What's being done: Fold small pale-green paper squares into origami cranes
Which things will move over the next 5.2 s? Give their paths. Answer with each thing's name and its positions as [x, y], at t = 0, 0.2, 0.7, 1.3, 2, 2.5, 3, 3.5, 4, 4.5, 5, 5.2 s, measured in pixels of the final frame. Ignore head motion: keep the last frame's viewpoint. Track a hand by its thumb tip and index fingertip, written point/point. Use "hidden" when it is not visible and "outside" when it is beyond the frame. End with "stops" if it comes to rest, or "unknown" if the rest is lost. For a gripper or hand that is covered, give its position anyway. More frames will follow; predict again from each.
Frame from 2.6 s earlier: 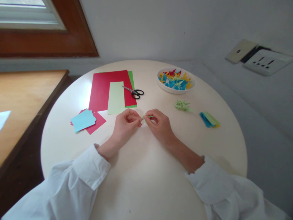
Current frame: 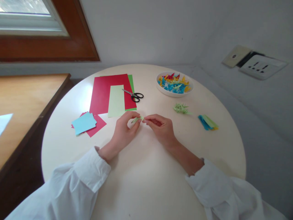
pale-green origami crane: [137, 120] [137, 120] [137, 121] [137, 121] [136, 122] [137, 121] [138, 121] [139, 119] [141, 120] [142, 119] [144, 118] [144, 118]

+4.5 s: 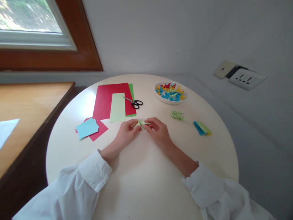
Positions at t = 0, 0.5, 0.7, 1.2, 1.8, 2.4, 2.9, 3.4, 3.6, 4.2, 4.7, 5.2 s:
left hand: [143, 126]/[145, 125] [142, 125]/[141, 120] [139, 125]/[142, 124] [139, 126]/[140, 127] [143, 124]/[141, 124] [141, 123]/[138, 120] [138, 120]/[136, 118] [137, 120]/[135, 116] [139, 120]/[137, 120] [139, 121]/[138, 122] stops
right hand: [143, 125]/[144, 123] [146, 124]/[143, 125] [146, 124]/[144, 125] [145, 125]/[144, 127] [144, 125]/[144, 125] [140, 125]/[144, 118] [140, 127]/[143, 118] [142, 125]/[144, 116] [145, 123]/[147, 114] [151, 120]/[151, 112] [147, 123]/[147, 123] [149, 122]/[148, 123]

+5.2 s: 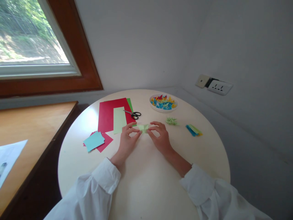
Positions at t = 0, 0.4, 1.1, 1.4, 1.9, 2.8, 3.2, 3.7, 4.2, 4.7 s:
right hand: [148, 130]/[148, 131] [148, 131]/[147, 131] [146, 131]/[146, 131] [145, 132]/[146, 133] [145, 132]/[145, 132] [144, 133]/[143, 133] stops

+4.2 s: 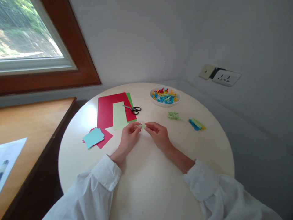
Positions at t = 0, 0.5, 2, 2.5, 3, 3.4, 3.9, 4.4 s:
left hand: [142, 126]/[141, 125] [141, 126]/[141, 128] [142, 126]/[141, 129] [145, 128]/[144, 131] [147, 129]/[146, 130] [145, 127]/[142, 130] [144, 128]/[141, 123] [145, 128]/[142, 124]

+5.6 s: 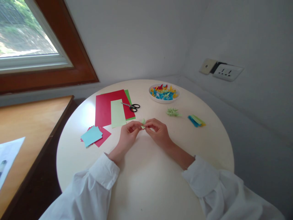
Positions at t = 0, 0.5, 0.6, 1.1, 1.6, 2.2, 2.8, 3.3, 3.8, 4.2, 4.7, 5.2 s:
left hand: [141, 128]/[142, 126] [143, 128]/[142, 126] [143, 128]/[142, 126] [142, 126]/[140, 126] [143, 127]/[139, 125] [142, 127]/[140, 125] [141, 127]/[141, 126] [140, 127]/[142, 126] [140, 127]/[142, 127] [142, 127]/[139, 126] [144, 127]/[141, 130] [143, 126]/[140, 132]
right hand: [146, 128]/[144, 128] [145, 126]/[144, 127] [144, 126]/[144, 125] [144, 125]/[147, 123] [143, 125]/[147, 124] [144, 126]/[143, 125] [144, 126]/[143, 126] [143, 127]/[142, 125] [143, 126]/[142, 125] [144, 125]/[143, 126] [143, 127]/[143, 129] [140, 130]/[145, 135]

